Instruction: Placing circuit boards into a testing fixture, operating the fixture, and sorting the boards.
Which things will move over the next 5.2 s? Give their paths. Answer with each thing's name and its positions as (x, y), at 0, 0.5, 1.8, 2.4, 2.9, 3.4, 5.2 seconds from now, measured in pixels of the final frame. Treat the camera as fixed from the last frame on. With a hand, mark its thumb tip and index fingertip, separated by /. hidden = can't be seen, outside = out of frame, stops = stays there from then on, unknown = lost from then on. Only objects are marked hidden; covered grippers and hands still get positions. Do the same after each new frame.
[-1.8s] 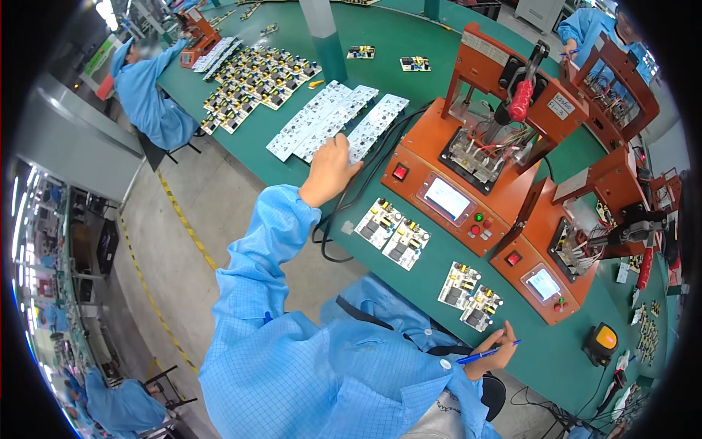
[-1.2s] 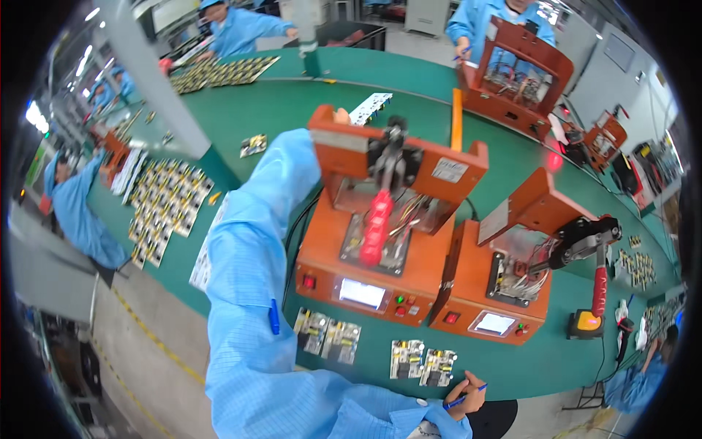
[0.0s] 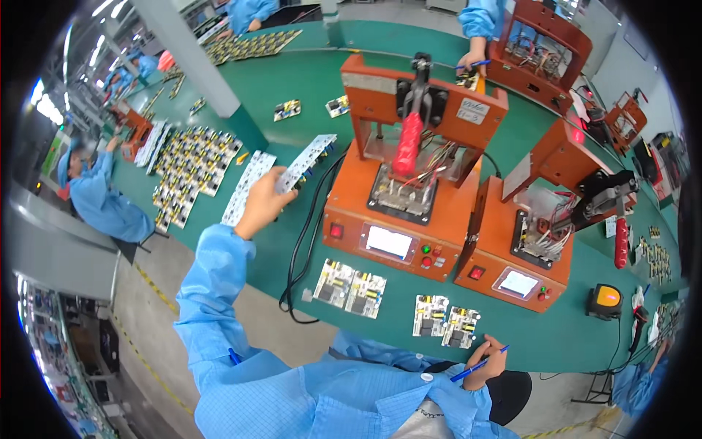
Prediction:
long white circuit board panel: (307, 161) (417, 79) (444, 42) stops
long white circuit board panel: (248, 187) (248, 187) (251, 122) (531, 99) stops
blue pen: (479, 364) (480, 372) (490, 368) (477, 373) (476, 363) (493, 414) (518, 403)
left hand: (295, 192)/(285, 166) (423, 87)/(404, 75) (246, 179)/(242, 158) (388, 99)/(374, 80) (366, 119)/(368, 104) (314, 103)/(318, 87) (283, 112)/(289, 101)
right hand: (491, 342)/(486, 352) (487, 355)/(482, 361) (494, 349)/(489, 356) (491, 353)/(485, 363) (490, 343)/(486, 352) (479, 387)/(483, 366) (523, 392)/(508, 379)

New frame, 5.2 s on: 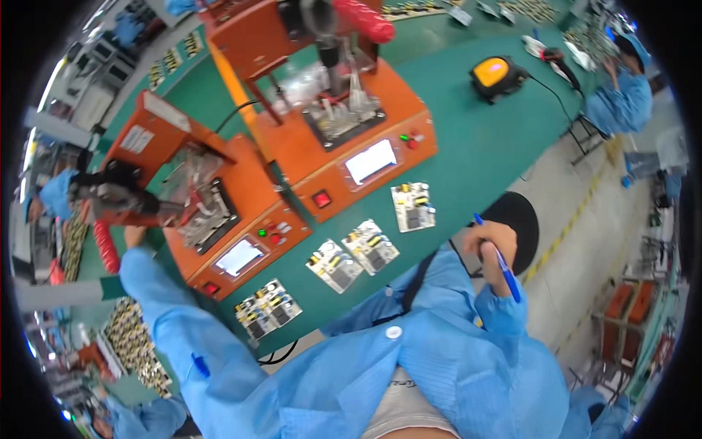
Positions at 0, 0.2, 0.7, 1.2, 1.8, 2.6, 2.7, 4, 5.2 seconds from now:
blue pen: (499, 259) (495, 248) (409, 85) (414, 88) (418, 90) (433, 245) (438, 244) (533, 151) (496, 131)
small circuit board: (414, 206) (414, 206) (414, 206) (414, 206) (414, 206) (421, 201) (424, 199) (346, 120) (346, 120)
small circuit board: hidden (166, 216) (307, 286) (305, 275) (308, 281) stops
small circuit board: hidden hidden (352, 119) (352, 119) (353, 104) (480, 151) (480, 151) (480, 151) (484, 101)
red-handled fixture lever: (364, 19) (364, 19) (376, 21) hidden hidden hidden hidden hidden (383, 6)
left hand: (152, 222)/(148, 211) (170, 220)/(159, 218) (327, 292)/(290, 294) (326, 279)/(299, 289) (303, 302)/(287, 294) (324, 292)/(318, 283) (323, 292)/(316, 284) unknown
right hand: (487, 248)/(468, 243) (484, 236)/(465, 226) (347, 47)/(388, 41) outside (375, 98)/(403, 78) (422, 227)/(438, 223) (428, 226)/(443, 222) (510, 135)/(509, 154) (483, 111)/(503, 116)

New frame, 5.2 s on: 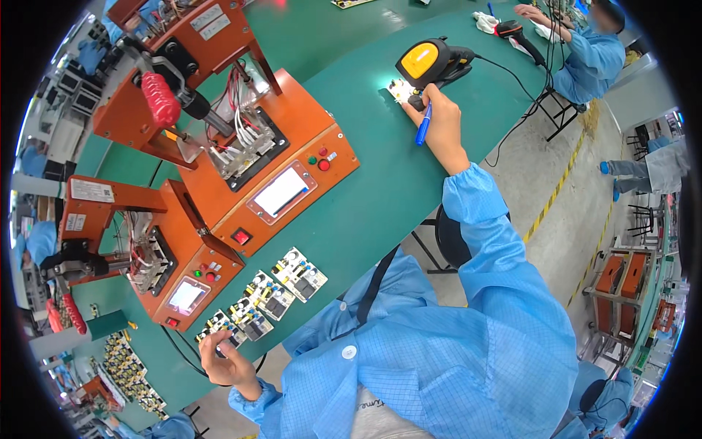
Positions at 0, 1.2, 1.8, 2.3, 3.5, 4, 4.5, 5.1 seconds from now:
blue pen: (424, 123) (178, 260) (178, 244) (178, 237) (354, 291) (185, 240) (184, 237) (469, 183)
small circuit board: (299, 274) (299, 274) (299, 274) (299, 274) (302, 262) (155, 254) (155, 254) hidden
small circuit board: hidden (128, 323) (128, 323) (141, 284) (389, 195) stops
left hand: (219, 343)/(204, 336) (237, 340)/(204, 342) (220, 354)/(198, 351) (228, 352)/(215, 349) (216, 365)/(204, 359) (174, 371)/(164, 366) unknown
right hand: (406, 103)/(431, 106) (139, 243)/(144, 241) unknown

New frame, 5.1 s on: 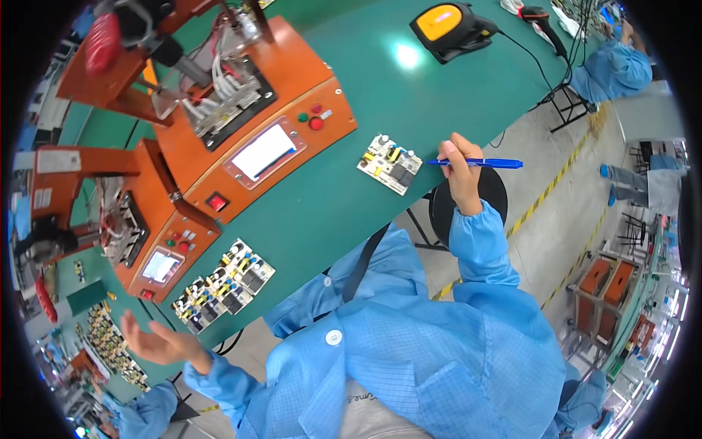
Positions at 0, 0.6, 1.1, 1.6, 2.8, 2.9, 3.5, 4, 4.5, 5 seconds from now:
blue pen: (477, 162) (439, 205) (444, 90) (373, 57) (420, 206) (422, 206) (409, 212) (391, 221) (325, 218) (339, 70)
small circuit board: (389, 164) (389, 163) (422, 58) (354, 37) hidden hidden hidden hidden hidden hidden
small circuit board: hidden hidden hidden hidden (87, 249) (86, 249) (151, 304) (283, 233) (279, 226) (276, 221)
left hand: (146, 322)/(132, 326) (179, 321)/(165, 322) (183, 324)/(168, 325) (186, 333)/(173, 334) (88, 241)/(85, 278) (88, 239)/(85, 276) (165, 321)/(139, 303) (278, 259)/(241, 219) (178, 38)/outside unknown
right hand: (441, 142)/(448, 165) (406, 179)/(421, 176) (419, 73)/(442, 77) (360, 45)/(375, 39) (402, 171)/(406, 164) (405, 172)/(410, 160) (394, 175)/(392, 152) (363, 192)/(365, 192) (311, 215)/(308, 206) (285, 69)/(316, 54)

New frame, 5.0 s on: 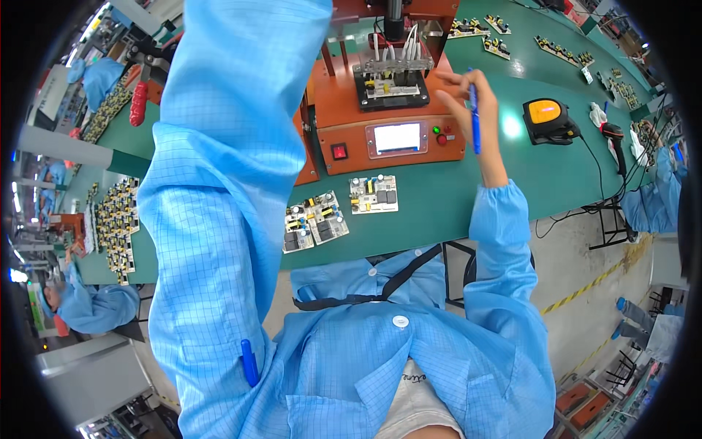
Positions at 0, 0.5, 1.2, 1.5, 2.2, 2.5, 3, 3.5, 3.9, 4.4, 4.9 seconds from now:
blue pen: (474, 112) (478, 104) (473, 63) (521, 117) (492, 136) (458, 104) (511, 143) (378, 254) (405, 246) (433, 236) (294, 252)
small circuit board: (235, 232) (235, 232) (235, 232) (235, 232) (235, 232) (235, 232) (235, 232) (235, 232) (235, 232) (235, 232) (266, 222)
small circuit board: (263, 232) (263, 232) (263, 232) (263, 232) (263, 232) (263, 232) (263, 232) (263, 232) (263, 232) (263, 232) (304, 209)
small circuit board: (392, 86) (430, 75) (471, 38) (469, 51) stops
small circuit board: (374, 194) (374, 194) (374, 194) (374, 194) (426, 91) (396, 84) (399, 87) hidden hidden hidden hidden
right hand: (438, 90)/(464, 93) (440, 84)/(475, 82) (473, 46)/(469, 41) (484, 80)/(506, 95) (450, 112)/(482, 110) (419, 91)/(448, 79) (480, 105)/(487, 121) (354, 243)/(373, 235) (382, 225)/(401, 222) (423, 204)/(433, 212) (287, 250)/(283, 234)

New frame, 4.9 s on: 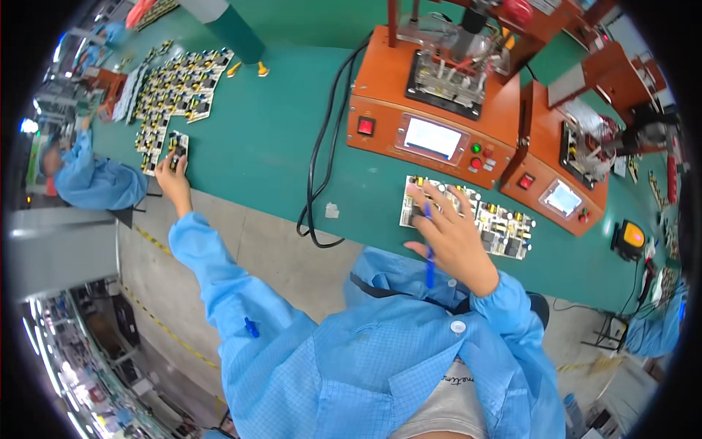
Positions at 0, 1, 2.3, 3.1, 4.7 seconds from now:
blue pen: (429, 247) (536, 290) (534, 282) (549, 301) (530, 172)
small circuit board: (418, 202) (477, 218) stops
small circuit board: (458, 209) (503, 230) stops
pair of small circuit boards: (175, 150) (427, 199) stops
small circuit board: (199, 108) (199, 108) (215, 103) (390, 191) (351, 184)
left hand: (182, 157)/(172, 152) (409, 232)/(429, 203) (218, 114)/(208, 110) (369, 207)/(381, 165) unknown
right hand: (416, 238)/(429, 223) (544, 263)/(550, 273) (547, 256)/(549, 265) (564, 280)/(564, 283) (505, 147)/(529, 137)

